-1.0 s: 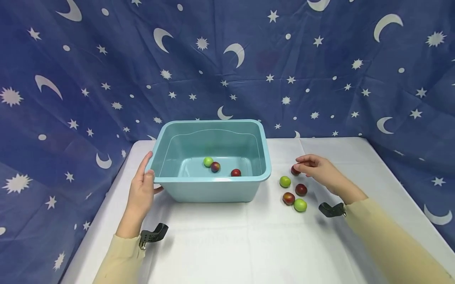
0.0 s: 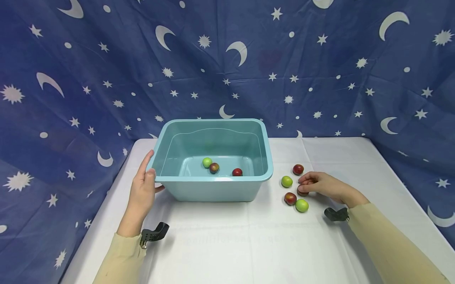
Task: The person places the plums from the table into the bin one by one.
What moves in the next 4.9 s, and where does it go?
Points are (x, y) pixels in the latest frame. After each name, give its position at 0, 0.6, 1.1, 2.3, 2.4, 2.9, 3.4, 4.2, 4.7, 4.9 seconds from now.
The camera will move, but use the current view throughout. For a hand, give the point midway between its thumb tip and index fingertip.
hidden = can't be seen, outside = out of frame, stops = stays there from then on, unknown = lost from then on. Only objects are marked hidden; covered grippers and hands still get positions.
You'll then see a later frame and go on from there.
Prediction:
dark red plum: (303, 190) (304, 189) (304, 187) (288, 136) (285, 133) (259, 121) (237, 123) (224, 136) (220, 170) (220, 170)
right hand: (298, 186) (300, 189) (300, 186) (285, 134) (281, 130) (257, 119) (234, 121) (220, 136) (222, 133) (228, 128)

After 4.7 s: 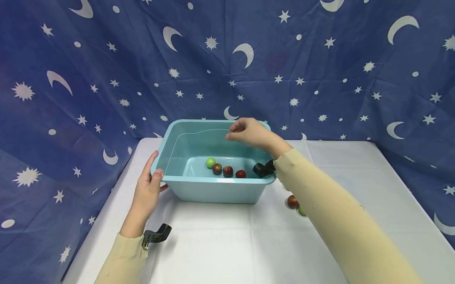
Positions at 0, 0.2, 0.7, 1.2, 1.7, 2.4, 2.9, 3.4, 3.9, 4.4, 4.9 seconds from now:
green plum: (301, 211) (301, 211) (301, 211) (301, 211) (301, 211) (305, 208) (305, 209) (307, 208) (307, 206) (307, 201) (308, 185)
right hand: (228, 135) (234, 130) (267, 133) (292, 161) (302, 187) (301, 206) (302, 209) (304, 208) (304, 207) (305, 200) (304, 184)

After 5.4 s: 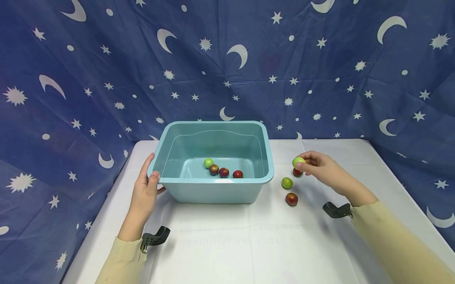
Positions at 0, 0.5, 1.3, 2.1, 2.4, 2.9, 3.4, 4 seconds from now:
green plum: (299, 163) (290, 145) (264, 125) (234, 124) (228, 131) (224, 141) (225, 143) (229, 177)
right hand: (294, 163) (287, 144) (261, 125) (231, 125) (226, 133) (223, 142) (223, 144) (226, 139)

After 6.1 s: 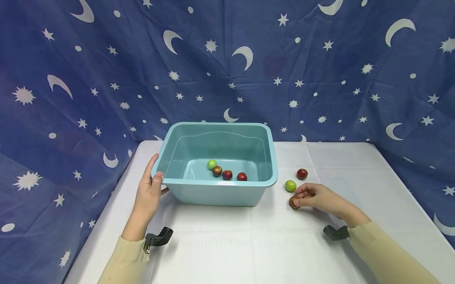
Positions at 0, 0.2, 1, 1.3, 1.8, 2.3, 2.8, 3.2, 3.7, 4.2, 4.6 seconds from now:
red-orange plum: (294, 203) (295, 203) (295, 202) (297, 202) (301, 189) (300, 169) (296, 148) (283, 133) (266, 118) (245, 111) (232, 122)
right hand: (294, 198) (293, 200) (294, 203) (295, 201) (301, 190) (299, 169) (295, 148) (281, 133) (264, 118) (244, 111) (232, 123)

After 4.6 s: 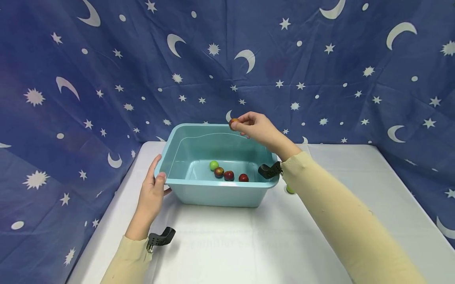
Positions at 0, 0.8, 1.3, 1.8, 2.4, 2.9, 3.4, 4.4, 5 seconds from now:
red-orange plum: (235, 124) (231, 147) (232, 148) (233, 149) (256, 174) stops
right hand: (234, 125) (232, 148) (233, 150) (233, 149) (253, 124) (293, 139) (304, 159) (302, 175) (300, 174)

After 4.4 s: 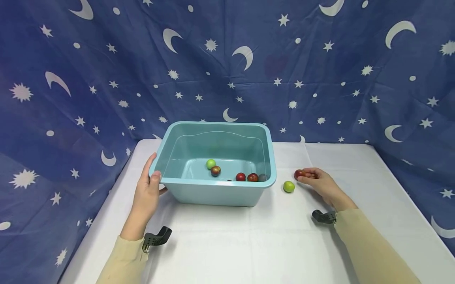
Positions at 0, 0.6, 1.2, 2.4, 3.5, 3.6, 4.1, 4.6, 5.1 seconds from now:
red plum: (299, 175) (300, 174) (301, 174) (313, 160) (305, 132) (303, 128) (289, 121) (273, 117) (256, 114)
right hand: (299, 174) (297, 173) (298, 173) (310, 160) (301, 132) (299, 129) (284, 123) (268, 119) (251, 115)

